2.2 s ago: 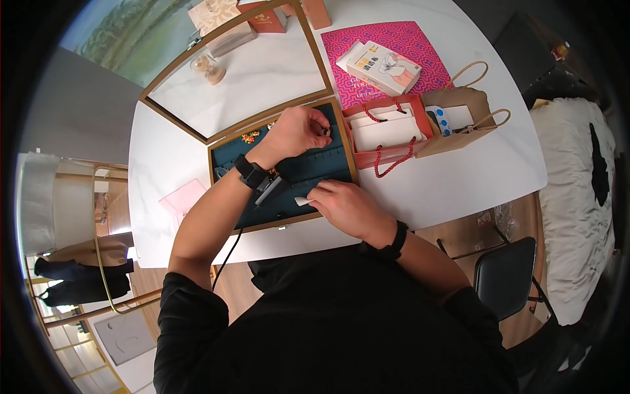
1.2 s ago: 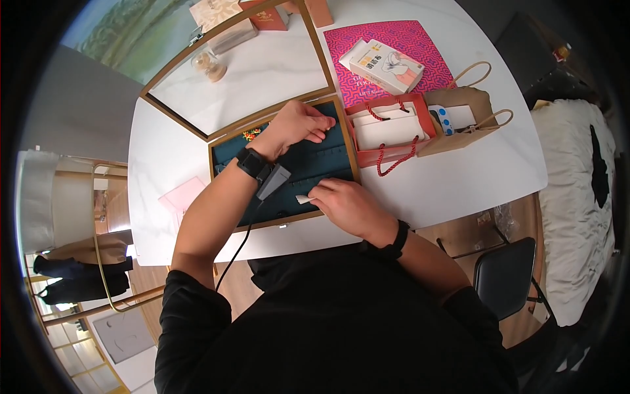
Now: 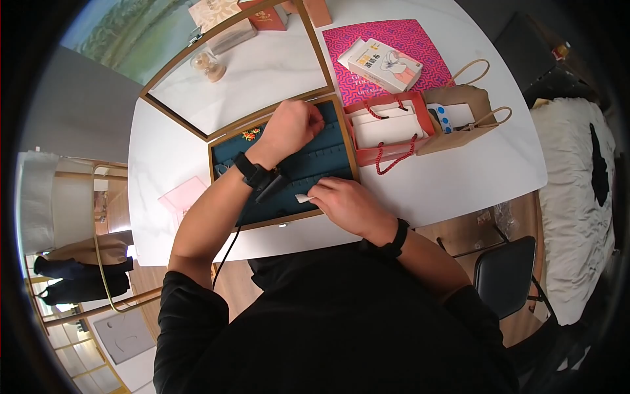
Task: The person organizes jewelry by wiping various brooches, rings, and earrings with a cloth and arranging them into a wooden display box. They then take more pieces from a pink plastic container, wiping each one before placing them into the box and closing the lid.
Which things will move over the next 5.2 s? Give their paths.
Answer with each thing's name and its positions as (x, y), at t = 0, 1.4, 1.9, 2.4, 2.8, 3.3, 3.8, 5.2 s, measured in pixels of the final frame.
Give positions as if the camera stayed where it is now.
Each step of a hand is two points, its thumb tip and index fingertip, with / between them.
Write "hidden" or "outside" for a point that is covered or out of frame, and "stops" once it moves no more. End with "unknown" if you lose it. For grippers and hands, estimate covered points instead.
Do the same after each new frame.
left hand: (318, 126)/(318, 121) (324, 141)/(314, 131) (321, 137)/(312, 129) (323, 148)/(314, 132) (317, 122)/(318, 111) (316, 130)/(319, 120) (325, 130)/(320, 122) (320, 126)/(313, 128)

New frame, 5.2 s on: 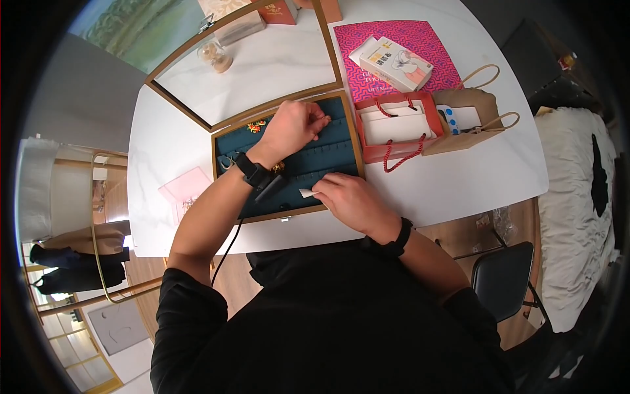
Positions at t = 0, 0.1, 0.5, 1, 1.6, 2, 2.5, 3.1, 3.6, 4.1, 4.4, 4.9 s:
gold crescent earring: hidden hidden hidden hidden (333, 129) (331, 126) (331, 128) (326, 118) (326, 125) (325, 128) (326, 124) (329, 117)
left hand: (327, 122)/(321, 123) (328, 122)/(321, 123) (327, 121)/(321, 123) (329, 127)/(326, 123) (328, 142)/(328, 130) (335, 139)/(326, 118) (325, 138)/(334, 123) (326, 128)/(326, 115) (325, 131)/(323, 122) (322, 130)/(326, 124) (323, 125)/(326, 120) (322, 116)/(326, 109)

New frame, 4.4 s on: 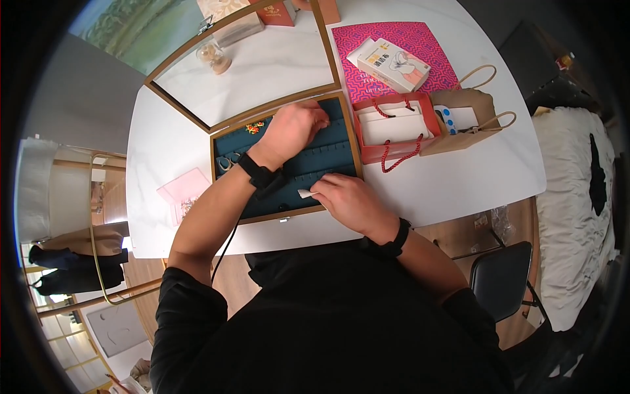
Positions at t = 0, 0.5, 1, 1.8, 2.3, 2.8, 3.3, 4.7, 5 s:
left hand: (321, 126)/(324, 121) (320, 117)/(324, 110) (318, 120)/(321, 113) (326, 137)/(326, 129) (327, 137)/(323, 120) (325, 136)/(324, 119) (331, 142)/(320, 126) (332, 130)/(326, 120) (329, 140)/(325, 120)

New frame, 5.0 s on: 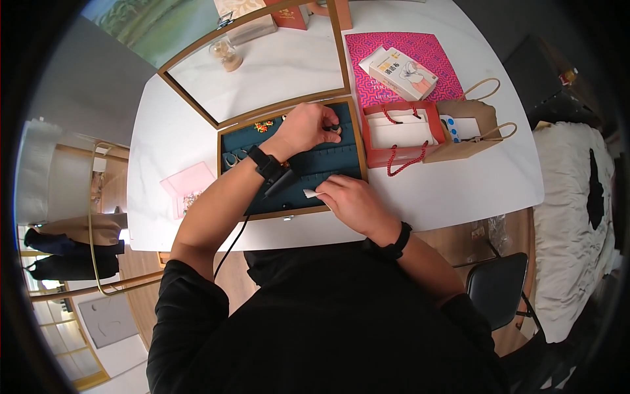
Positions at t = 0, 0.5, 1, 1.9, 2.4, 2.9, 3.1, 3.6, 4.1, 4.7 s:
gold crescent earring: (336, 129) (338, 124) (321, 90) (315, 129) (326, 123) (332, 123) (333, 124) (336, 125) (333, 122) (329, 118)
left hand: (337, 143)/(333, 124) (338, 136)/(336, 120) (324, 99)/(323, 90) (309, 130)/(310, 131) (323, 125)/(319, 128) (329, 124)/(322, 125) (331, 126)/(324, 124) (332, 129)/(331, 125) (329, 139)/(328, 136) (327, 122)/(325, 121)

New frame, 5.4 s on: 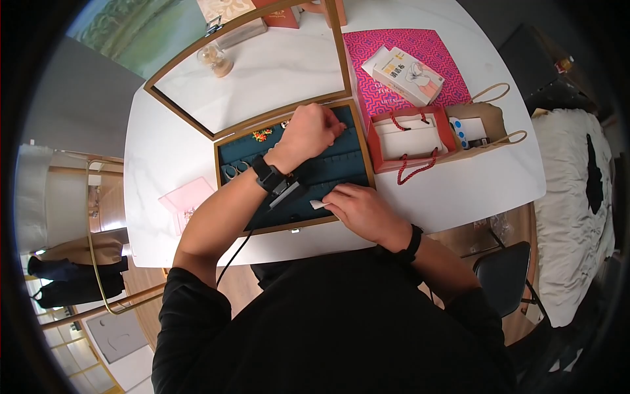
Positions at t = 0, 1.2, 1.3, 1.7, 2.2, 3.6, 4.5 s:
small white cleaning cloth: (318, 204) (317, 204) (317, 204) (318, 204) (334, 205) (347, 198) (325, 201)
gold crescent earring: (343, 126) (345, 137) stops
left hand: (340, 128)/(332, 132) (344, 147)/(335, 129) (340, 147)/(334, 128) (204, 170)/(198, 166) (190, 228)/(188, 223) (191, 220)/(187, 212) (202, 224)/(203, 220)

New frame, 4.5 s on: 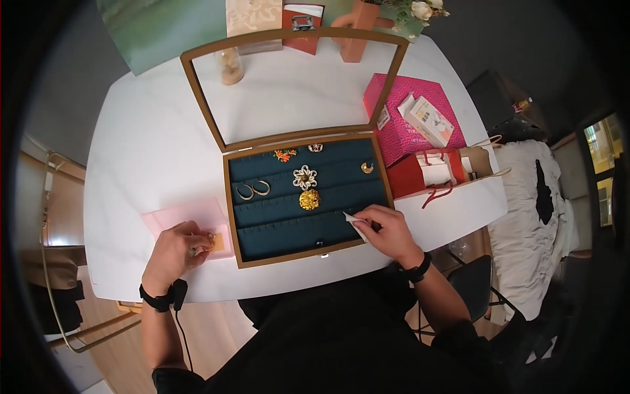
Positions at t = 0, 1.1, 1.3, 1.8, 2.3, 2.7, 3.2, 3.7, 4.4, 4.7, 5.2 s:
small white cleaning cloth: (354, 225) (371, 207) (360, 208) (360, 215) (360, 216) (354, 223) (351, 212) (352, 210) (355, 211) (350, 216) (354, 222)
gold crescent earring: hidden (350, 198) (351, 206) (354, 211) (352, 212) (348, 219) (346, 208) (353, 207) (352, 212) (348, 216) (352, 218)
left hand: (203, 250)/(206, 245) (341, 203)/(342, 195) (344, 215)/(343, 205) (343, 232)/(356, 213) (350, 223)/(350, 206) (345, 229)/(348, 214) (345, 217)/(343, 202) (347, 216)/(344, 206) (352, 222)/(349, 213) (353, 229)/(350, 218) (354, 234)/(353, 222)
right hand: (356, 223)/(356, 218) (370, 208)/(369, 201) (362, 207)/(355, 203) (367, 208)/(353, 205) (359, 215)/(357, 214) (356, 217)/(351, 218) (351, 213)/(346, 210) (351, 211)/(350, 205) (356, 204)/(345, 211) (352, 213)/(341, 220) (352, 218)/(346, 225)

